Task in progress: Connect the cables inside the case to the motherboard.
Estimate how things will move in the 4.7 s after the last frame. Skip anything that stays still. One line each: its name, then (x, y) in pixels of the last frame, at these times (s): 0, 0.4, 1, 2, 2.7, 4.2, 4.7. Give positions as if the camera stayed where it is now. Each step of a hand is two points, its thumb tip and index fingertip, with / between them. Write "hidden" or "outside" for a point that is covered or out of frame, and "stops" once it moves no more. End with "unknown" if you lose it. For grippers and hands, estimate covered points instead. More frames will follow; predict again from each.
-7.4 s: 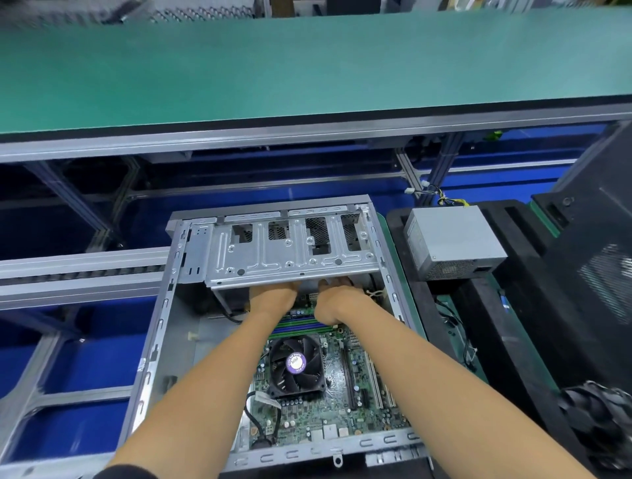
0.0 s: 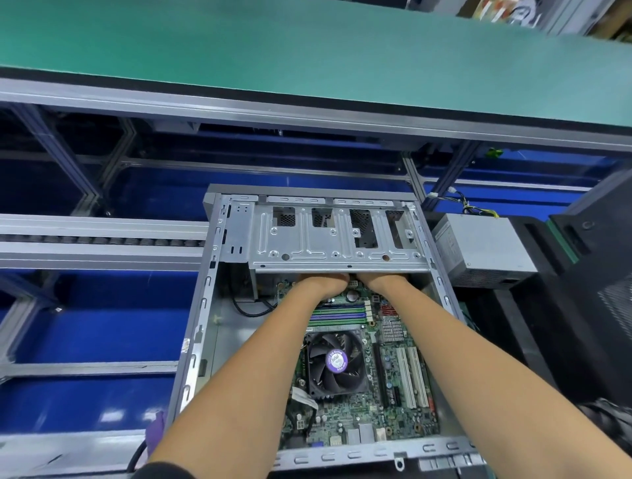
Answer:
bundle of black case cables: hidden hidden (337, 280) (244, 311) (249, 310) hidden hidden

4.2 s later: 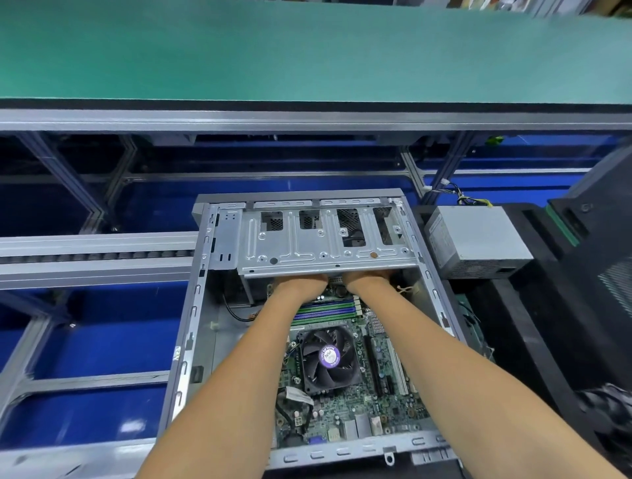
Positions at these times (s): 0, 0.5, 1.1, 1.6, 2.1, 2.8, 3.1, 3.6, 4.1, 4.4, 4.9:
bundle of black case cables: hidden hidden (334, 278) (334, 276) (329, 280) (331, 285) (339, 288) (385, 288) (332, 300) (333, 301) (337, 292)

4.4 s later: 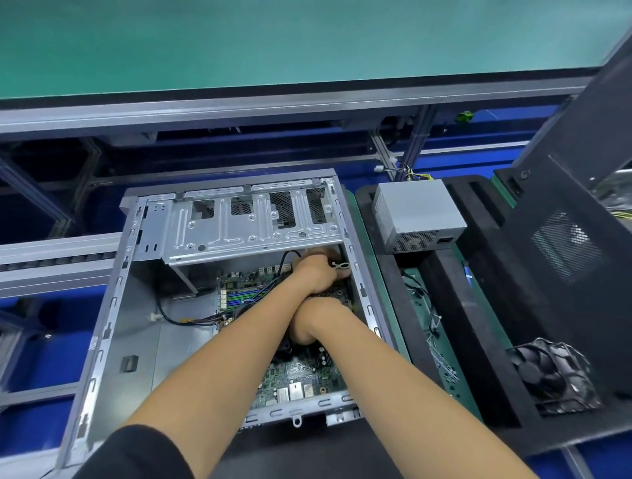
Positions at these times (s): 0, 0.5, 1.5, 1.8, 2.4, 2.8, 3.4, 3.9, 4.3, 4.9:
bundle of black case cables: (272, 283) (274, 274) (272, 280) (241, 306) (306, 267) (306, 262) stops
left hand: (347, 267)/(340, 257) (334, 274)/(323, 275) (347, 280)/(347, 293) (304, 256)/(302, 273) (292, 265)/(300, 262) (297, 272)/(300, 272) (292, 266)/(289, 269) (296, 264)/(290, 264) (296, 265)/(291, 258) (296, 264)/(295, 257)
right hand: (300, 330)/(292, 323) (300, 326)/(303, 333) (298, 330)/(296, 328) (303, 326)/(305, 336) (314, 309)/(320, 282) (311, 298)/(321, 269) (299, 269)/(332, 249) (309, 279)/(335, 242) (309, 280)/(334, 245) (308, 290)/(319, 253)

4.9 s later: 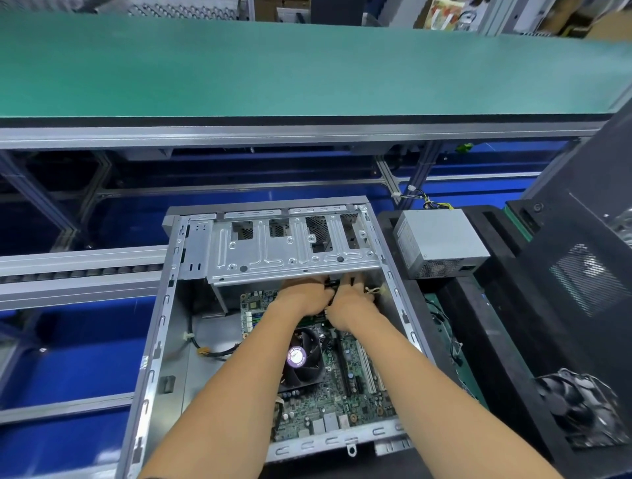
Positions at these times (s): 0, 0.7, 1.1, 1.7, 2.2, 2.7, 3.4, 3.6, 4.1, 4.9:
green motherboard with CPU fan: (320, 357) (320, 357) (320, 357) (320, 357) (317, 364) (313, 372) (310, 374) (315, 378) (326, 385) (338, 376)
bundle of black case cables: (332, 285) (311, 290) (308, 291) (309, 297) (302, 299) (308, 293) (313, 289) (318, 290) (327, 298) (327, 298)
left hand: (329, 287)/(324, 280) (282, 292)/(286, 293) (298, 298)/(299, 289) (296, 302)/(293, 295) (275, 299)/(277, 307) (277, 299)/(280, 301) (304, 300)/(295, 287) (305, 296)/(302, 289) (302, 323)/(311, 310) (317, 384)/(304, 344)
right hand: (339, 313)/(348, 276) (327, 302)/(326, 289) (324, 307)/(325, 308) (333, 316)/(334, 312) (306, 394)/(298, 324) (307, 393)/(304, 332) (297, 409)/(294, 332) (286, 382)/(297, 331) (300, 368)/(307, 329) outside

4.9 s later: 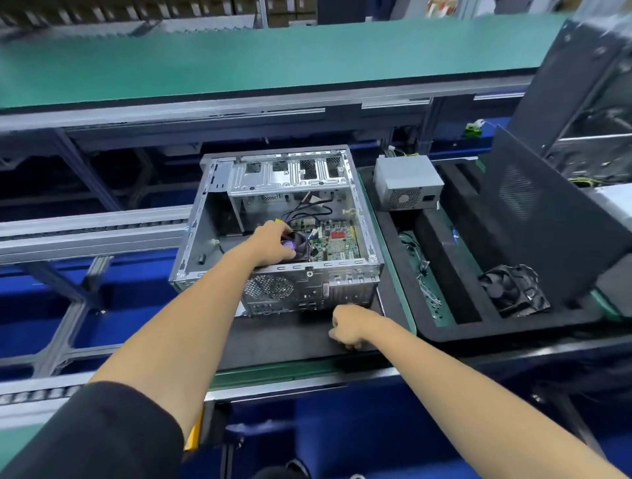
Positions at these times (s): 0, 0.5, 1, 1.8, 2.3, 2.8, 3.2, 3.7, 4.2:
left hand: (294, 251)/(288, 231) (294, 264)/(290, 239) (289, 270)/(288, 239) (297, 267)/(294, 236) (294, 270)/(294, 237) (288, 270)/(285, 238) (291, 271)/(291, 241) (297, 268)/(292, 238) (298, 269)/(293, 238)
right hand: (334, 328)/(345, 339) (319, 304)/(340, 312) stops

